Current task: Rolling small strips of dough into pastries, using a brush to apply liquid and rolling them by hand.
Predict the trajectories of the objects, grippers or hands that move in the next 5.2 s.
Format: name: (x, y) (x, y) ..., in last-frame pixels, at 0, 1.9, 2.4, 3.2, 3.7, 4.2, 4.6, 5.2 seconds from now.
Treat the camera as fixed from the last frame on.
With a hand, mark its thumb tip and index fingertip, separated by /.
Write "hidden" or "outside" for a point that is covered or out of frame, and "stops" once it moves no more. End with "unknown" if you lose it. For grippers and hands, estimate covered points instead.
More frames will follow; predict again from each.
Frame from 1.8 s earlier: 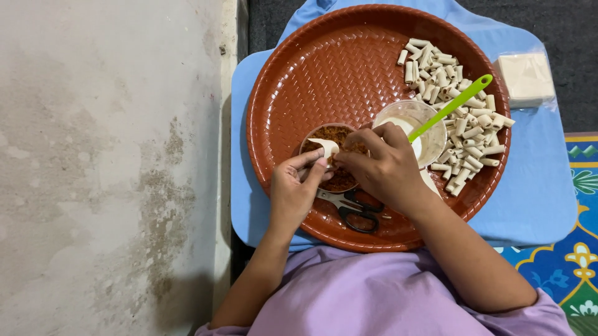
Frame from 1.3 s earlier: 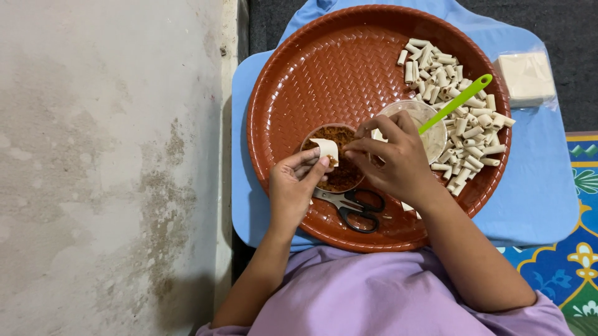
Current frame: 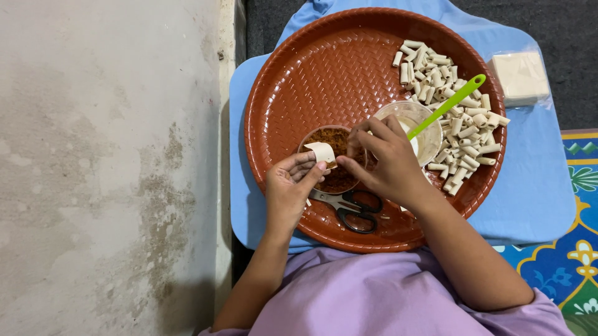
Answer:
right hand: (340, 157)/(350, 154) (336, 165)/(343, 160) (340, 159)/(340, 155) (334, 161)/(334, 159) (335, 158)/(339, 159) (336, 156)/(340, 163) (338, 154)/(336, 158) (336, 158)/(336, 163)

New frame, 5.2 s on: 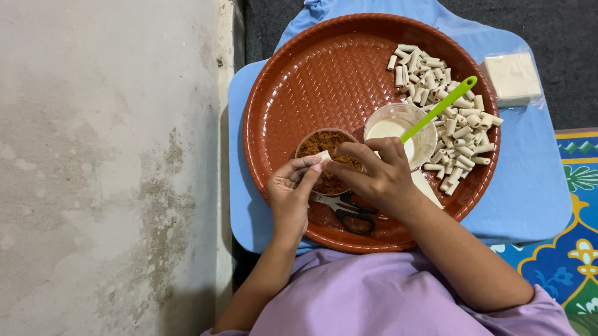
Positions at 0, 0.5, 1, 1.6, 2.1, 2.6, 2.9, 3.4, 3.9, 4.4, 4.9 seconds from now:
small pale dough strip: (322, 159) (323, 148) (322, 151) (319, 152) (330, 166) (338, 171) (322, 155) (322, 159) (324, 156) (362, 142) (385, 137)
green silicone brush: (434, 112) (434, 112) (434, 112) (434, 112) (434, 112) (434, 112) (434, 112) (434, 112) (434, 112) (435, 117) (437, 145)
left hand: (320, 165)/(319, 157) (328, 167)/(317, 149) (318, 164)/(308, 146) (315, 160)/(300, 146) (325, 171)/(288, 140) (332, 176)/(290, 137) (320, 164)/(298, 142) (321, 166)/(314, 158) (322, 162)/(318, 159) (361, 145)/(355, 137) (382, 140)/(376, 135)
right hand: (334, 160)/(334, 165) (334, 154)/(334, 158) (333, 157)/(337, 165) (333, 162)/(335, 164) (326, 182)/(323, 153) (328, 179)/(323, 161) (328, 173)/(334, 163) (333, 161)/(335, 163) (334, 162)/(335, 150) (428, 117)/(440, 92) (428, 145)/(424, 144)

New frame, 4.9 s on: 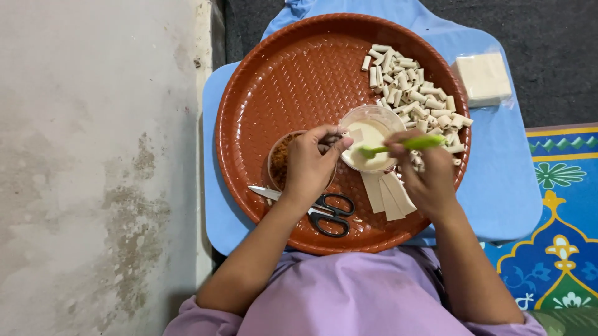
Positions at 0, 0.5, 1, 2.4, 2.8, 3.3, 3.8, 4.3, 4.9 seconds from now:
small pale dough strip: (353, 137) (356, 135) (356, 136) (358, 136) (364, 134) (352, 136) (360, 153) (362, 155) (365, 157)
green silicone brush: (402, 146) (415, 176) (428, 170) (424, 164) (422, 145) (415, 145) stops
left hand: (350, 141)/(345, 135) (355, 140)/(349, 135) (354, 141)/(349, 137) (354, 138)/(346, 133) (360, 138)/(359, 134) (350, 143)/(344, 134) (359, 160)/(350, 156) (366, 159)/(360, 154) (366, 162)/(360, 157)
right hand: (394, 146)/(391, 144) (413, 178)/(410, 177) (430, 174)/(422, 170) (423, 159)/(417, 159) (415, 139)/(431, 127) (428, 147)/(492, 136) (372, 155)/(368, 165) (375, 152)/(375, 158) (369, 160)/(372, 142)

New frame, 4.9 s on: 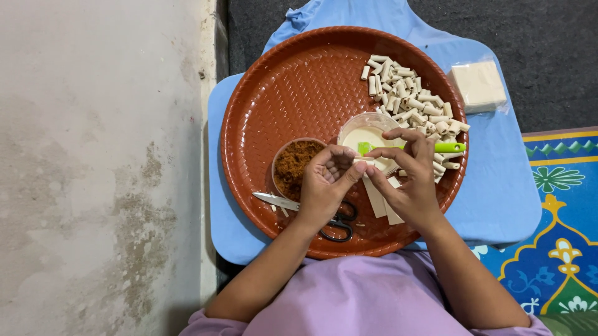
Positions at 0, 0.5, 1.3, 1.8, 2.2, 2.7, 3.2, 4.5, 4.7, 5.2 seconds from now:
left hand: (365, 165)/(359, 161) (368, 167)/(363, 161) (370, 171)/(360, 165) (368, 172)/(355, 150) (366, 168)/(342, 138) (363, 167)/(336, 133) (357, 164)/(322, 127) (317, 167)/(302, 142) (318, 167)/(305, 143) (320, 168)/(310, 145)
right hand: (367, 164)/(370, 146) (369, 166)/(368, 155) (366, 168)/(368, 161) (367, 168)/(369, 161) (367, 164)/(370, 156) (368, 167)/(364, 157) (382, 171)/(382, 149) (456, 163)/(498, 104) (448, 165)/(484, 105) (410, 198)/(421, 186)

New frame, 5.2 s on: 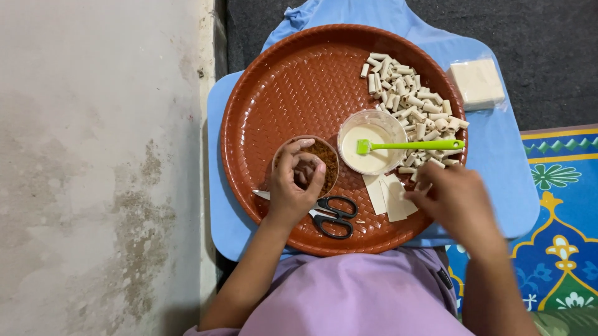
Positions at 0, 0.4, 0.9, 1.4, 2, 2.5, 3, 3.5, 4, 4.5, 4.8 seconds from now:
small pale dough strip: (402, 196) (396, 196) (358, 193) (275, 163) (282, 161) (285, 161) stops
left hand: (321, 166)/(310, 143) (322, 169)/(317, 151) (333, 213)/(333, 205) (285, 175)/(280, 166) (289, 169)/(286, 165) (291, 173)/(290, 168) (297, 174)/(294, 169) (291, 170)/(287, 166) (291, 170)/(286, 164) (296, 173)/(289, 165) (296, 173)/(290, 166)
right hand: (410, 196)/(421, 183) (393, 200)/(397, 182) (349, 201)/(345, 191) (320, 167)/(319, 156) (316, 167)/(319, 162) (305, 162)/(305, 167) (311, 166)/(309, 168) (317, 166)/(319, 156) (314, 161)/(314, 156) (303, 161)/(308, 166) (305, 167)/(306, 167)

